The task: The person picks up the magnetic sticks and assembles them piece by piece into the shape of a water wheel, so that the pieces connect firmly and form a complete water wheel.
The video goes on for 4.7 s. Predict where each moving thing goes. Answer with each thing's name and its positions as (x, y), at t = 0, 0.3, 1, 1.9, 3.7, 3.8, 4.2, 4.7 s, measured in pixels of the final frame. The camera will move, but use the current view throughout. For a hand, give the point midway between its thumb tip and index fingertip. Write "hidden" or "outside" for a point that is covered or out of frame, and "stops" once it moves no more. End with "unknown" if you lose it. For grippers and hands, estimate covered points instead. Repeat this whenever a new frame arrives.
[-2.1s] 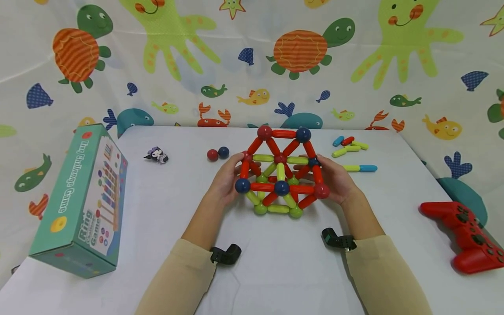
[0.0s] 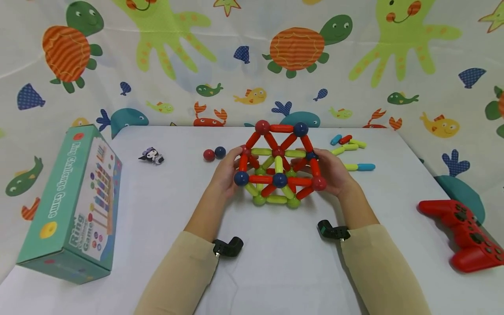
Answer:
light blue magnetic stick: (366, 166) (366, 166) (366, 166) (366, 166) (366, 166) (366, 166) (335, 156) (322, 149)
left hand: (240, 147) (239, 145) (239, 142) (226, 147) (237, 168) stops
right hand: (301, 149) (299, 146) (299, 143) (349, 162) (331, 146) (337, 156) (331, 154) (320, 143)

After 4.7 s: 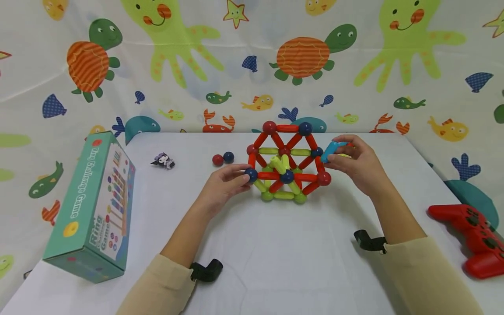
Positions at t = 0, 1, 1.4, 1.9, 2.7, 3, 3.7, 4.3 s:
red magnetic ball: (217, 160) (218, 160) (216, 157) (272, 132) (309, 155) stops
light blue magnetic stick: (328, 152) (299, 163) (300, 163) (297, 164) (295, 170) stops
lime green magnetic stick: (344, 155) (344, 155) (344, 155) (344, 155) (344, 155) (344, 155) (339, 157) (327, 158)
left hand: (245, 172) (210, 155) (211, 153) (264, 132) (305, 154) stops
right hand: (326, 147) (294, 168) (292, 168) (292, 167) (303, 160) (336, 149) (336, 160) (323, 158)

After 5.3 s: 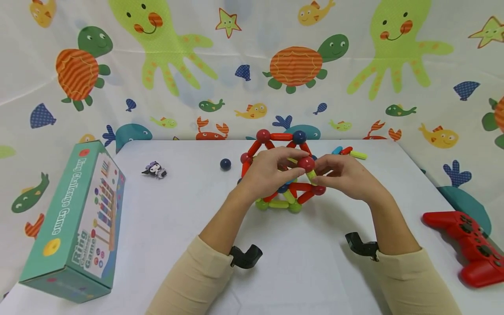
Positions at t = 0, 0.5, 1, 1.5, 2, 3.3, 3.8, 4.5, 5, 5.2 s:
dark blue magnetic ball: (225, 164) (225, 164) (225, 164) (226, 163) (226, 161) (263, 163) stops
lime green magnetic stick: (349, 160) (349, 160) (349, 160) (349, 160) (349, 160) (349, 160) (349, 160) (341, 162) (337, 147) (329, 140)
left hand: (303, 164) (272, 165) (224, 154) (219, 161) (223, 157) (261, 163) (260, 163) (256, 160) (255, 162) (254, 164)
right hand: (308, 177) (309, 176) (311, 160) (272, 167) (266, 175) (277, 156) (328, 139) (341, 167) (336, 146) (331, 139)

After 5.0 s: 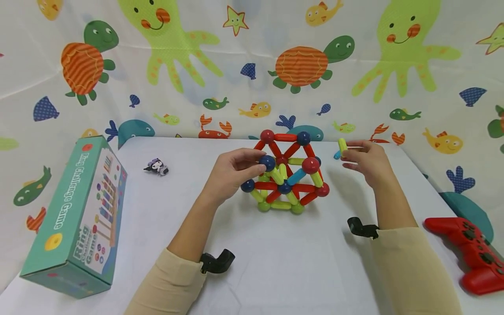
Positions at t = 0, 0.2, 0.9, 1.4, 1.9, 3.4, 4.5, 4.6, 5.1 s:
lime green magnetic stick: (343, 147) (338, 139) (310, 137) (297, 139) (257, 146) (249, 171) (251, 174) stops
left hand: (260, 161) (260, 162) (261, 163) (255, 160) (241, 149) (244, 175) stops
right hand: (340, 146) (336, 139) (310, 135) (299, 138) (260, 144) (255, 163) (259, 164) (264, 158) (328, 138)

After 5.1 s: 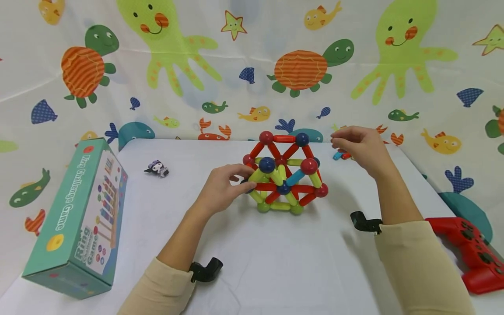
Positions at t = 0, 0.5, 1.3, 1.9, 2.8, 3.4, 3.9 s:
lime green magnetic stick: (357, 161) (356, 161) hidden hidden (346, 193) stops
light blue magnetic stick: (338, 156) (338, 156) (338, 166) (327, 182) (325, 152) (311, 148) (305, 154)
red magnetic stick: (346, 156) (346, 156) (346, 165) (342, 174) (336, 187) stops
right hand: (329, 137) (344, 161) (338, 169) (321, 187) (322, 152) (307, 149) (302, 152)

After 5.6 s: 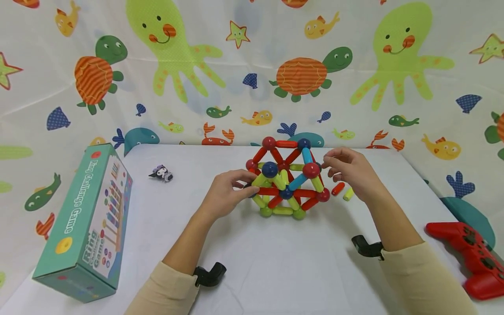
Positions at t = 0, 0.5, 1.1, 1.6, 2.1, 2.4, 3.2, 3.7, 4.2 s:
red magnetic stick: (338, 188) (338, 188) (331, 187) (334, 155) (296, 143) (274, 152) (270, 153) stops
right hand: (321, 159) (335, 180) (325, 188) (329, 150) (293, 136) (270, 146) (262, 147) (264, 154) (262, 155)

